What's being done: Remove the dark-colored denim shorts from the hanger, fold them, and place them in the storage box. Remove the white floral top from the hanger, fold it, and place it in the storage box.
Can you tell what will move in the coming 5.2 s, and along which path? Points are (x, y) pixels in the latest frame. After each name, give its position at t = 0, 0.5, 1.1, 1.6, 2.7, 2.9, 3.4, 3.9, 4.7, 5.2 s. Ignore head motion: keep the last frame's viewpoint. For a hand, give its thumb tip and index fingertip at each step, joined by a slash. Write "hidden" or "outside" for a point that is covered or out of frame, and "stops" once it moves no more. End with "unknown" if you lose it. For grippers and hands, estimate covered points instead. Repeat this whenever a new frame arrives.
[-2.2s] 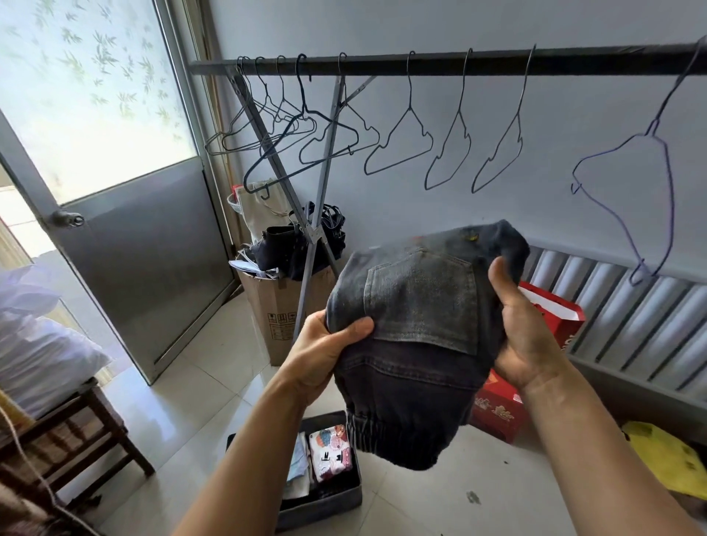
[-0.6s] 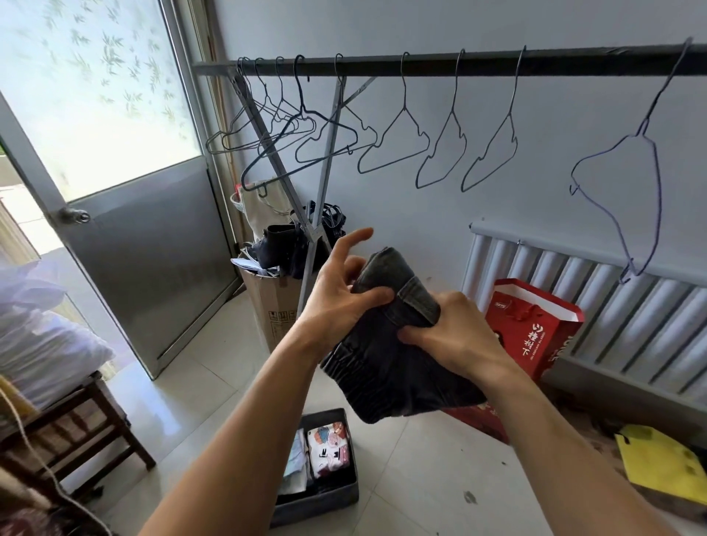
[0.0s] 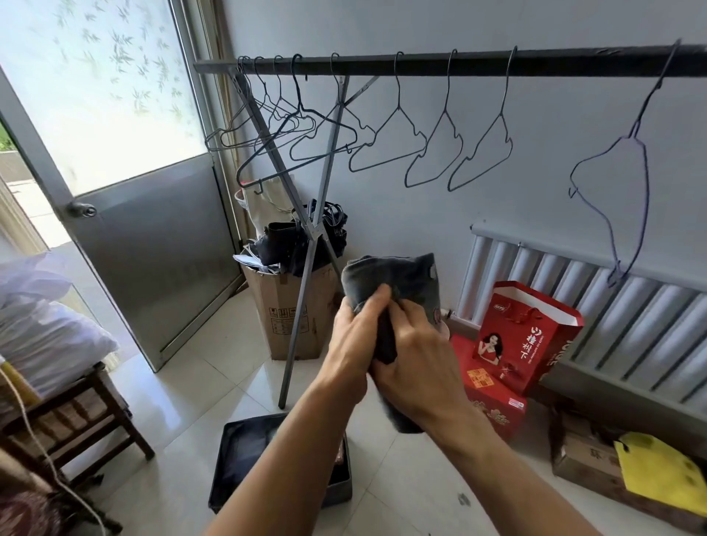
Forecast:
dark denim shorts with cartoon patches: (395, 304) (392, 376) (313, 354) (265, 343) (287, 437) (285, 443) (283, 429) (283, 429) (283, 429) hidden
left hand: (390, 285)/(387, 288) (341, 321)/(372, 335) (264, 313)/(295, 329) (262, 345)/(249, 346) (272, 459)/(269, 438) (269, 463)/(268, 444) (275, 445)/(270, 444) (279, 405)/(281, 404) (366, 339)/(373, 338) outside
right hand: (364, 348)/(380, 299) (412, 312)/(428, 299) (334, 306)/(327, 322) (275, 320)/(286, 335) (302, 434)/(303, 430) (300, 441)/(302, 437) (298, 427)/(306, 426) (286, 402)/(282, 400) (372, 339)/(366, 335) outside

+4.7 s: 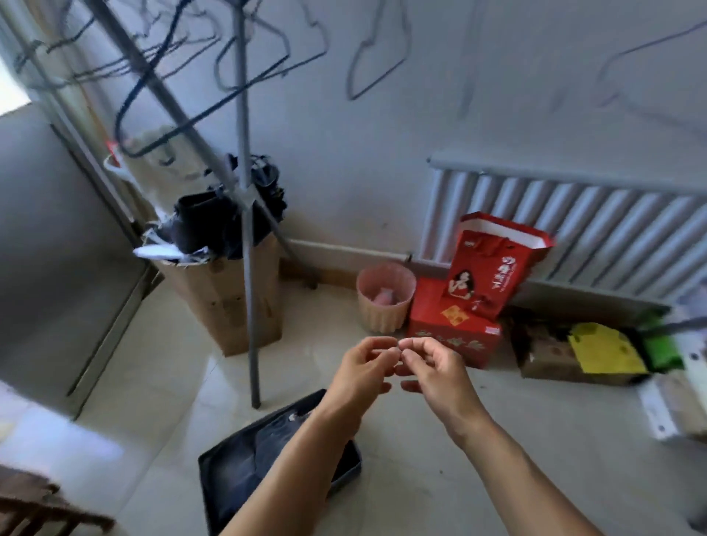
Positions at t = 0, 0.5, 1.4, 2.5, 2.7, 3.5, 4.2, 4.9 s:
left hand: (404, 353)/(410, 347) outside outside outside outside unknown
right hand: (412, 351)/(403, 349) outside outside unknown

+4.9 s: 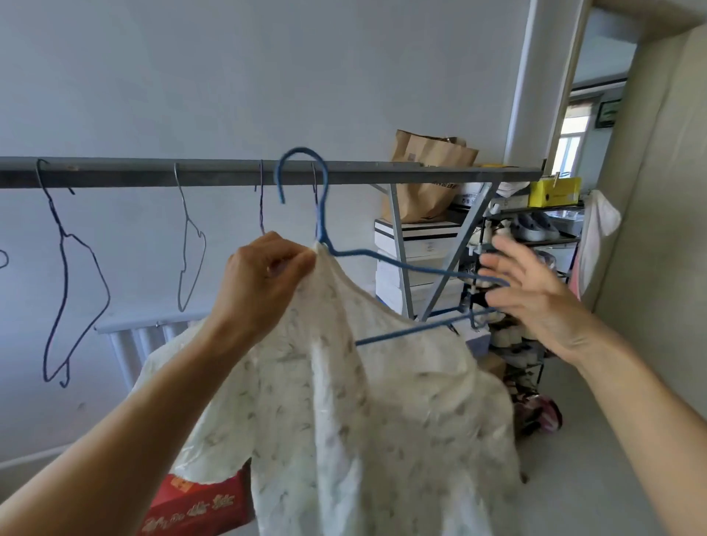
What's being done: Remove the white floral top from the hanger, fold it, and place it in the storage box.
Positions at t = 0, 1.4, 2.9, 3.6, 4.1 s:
white floral top: (342, 409) (247, 386) outside outside outside
blue hanger: (370, 276) (384, 220) (274, 266) hidden hidden
left hand: (308, 254)/(314, 265) (279, 255)/(275, 273) outside outside outside
right hand: (472, 301)/(475, 248) (403, 204)/(402, 195) (81, 416)/(80, 438) outside/(42, 415) outside/(11, 418)

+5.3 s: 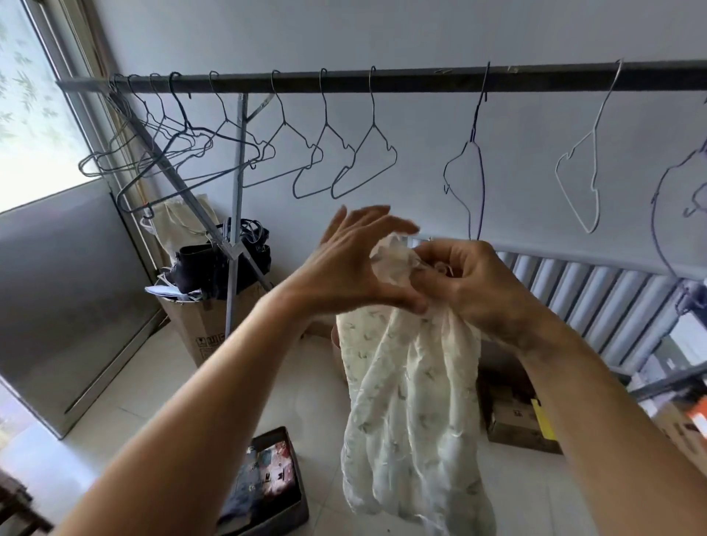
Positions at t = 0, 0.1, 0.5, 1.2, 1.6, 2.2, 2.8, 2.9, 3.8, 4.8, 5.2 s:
white floral top: (414, 392) (417, 384) (369, 355) (362, 337) (363, 312) (362, 344) (367, 376) (362, 380) (365, 369) (374, 358) (378, 289)
left hand: (427, 303)/(417, 248) (425, 288)/(409, 272) (393, 231)/(381, 242) (386, 158)/(375, 194) (411, 133)/(384, 175) (295, 174)/(327, 191) (344, 303)/(305, 242) (340, 297)/(302, 234) (357, 290)/(289, 231) (345, 276)/(323, 260) (345, 294)/(344, 299)
right hand: (405, 268)/(398, 263) (410, 253)/(412, 243) (447, 323)/(444, 321) (438, 254)/(453, 240) (349, 307)/(385, 249) (363, 309)/(376, 281) (361, 299)/(405, 252) (366, 301)/(418, 239) (377, 273)/(380, 269) (386, 281)/(391, 272) (387, 252)/(395, 248)

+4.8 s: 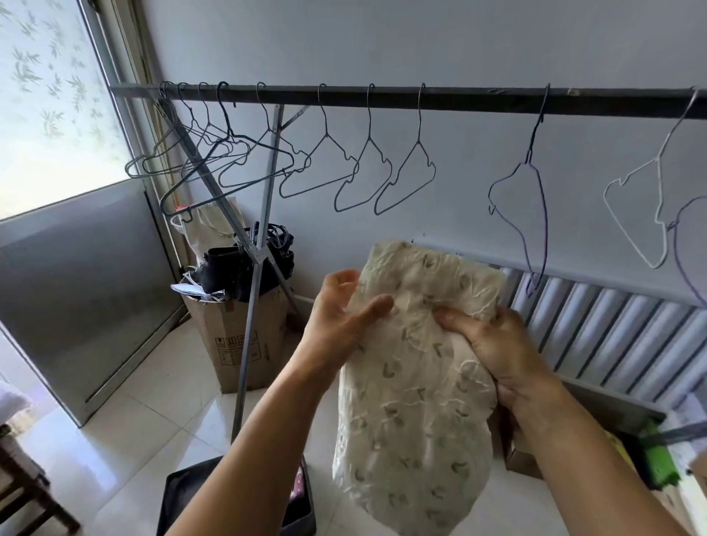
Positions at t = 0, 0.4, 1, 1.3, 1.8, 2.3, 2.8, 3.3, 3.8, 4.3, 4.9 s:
white floral top: (418, 387) (426, 315) (368, 336) (328, 333) (231, 339) (203, 330) (202, 346) (230, 418) (276, 443) (287, 470) (294, 474)
left hand: (391, 298)/(366, 278) (389, 317)/(384, 320) (337, 306)/(365, 308) (299, 324)/(317, 313) (188, 347)/(225, 327) (185, 318)/(188, 322) (170, 329)/(179, 338) (208, 402)/(212, 408) (260, 434)/(258, 431) (279, 443)/(283, 441) (292, 477)/(297, 453)
right hand: (434, 306)/(438, 297) (438, 277)/(448, 274) (390, 312)/(384, 309) (353, 310)/(355, 305) (253, 323)/(251, 316) (213, 312)/(215, 309) (204, 324)/(204, 328) (237, 405)/(240, 406) (282, 444)/(285, 437) (287, 479)/(289, 480) (287, 489)/(290, 487)

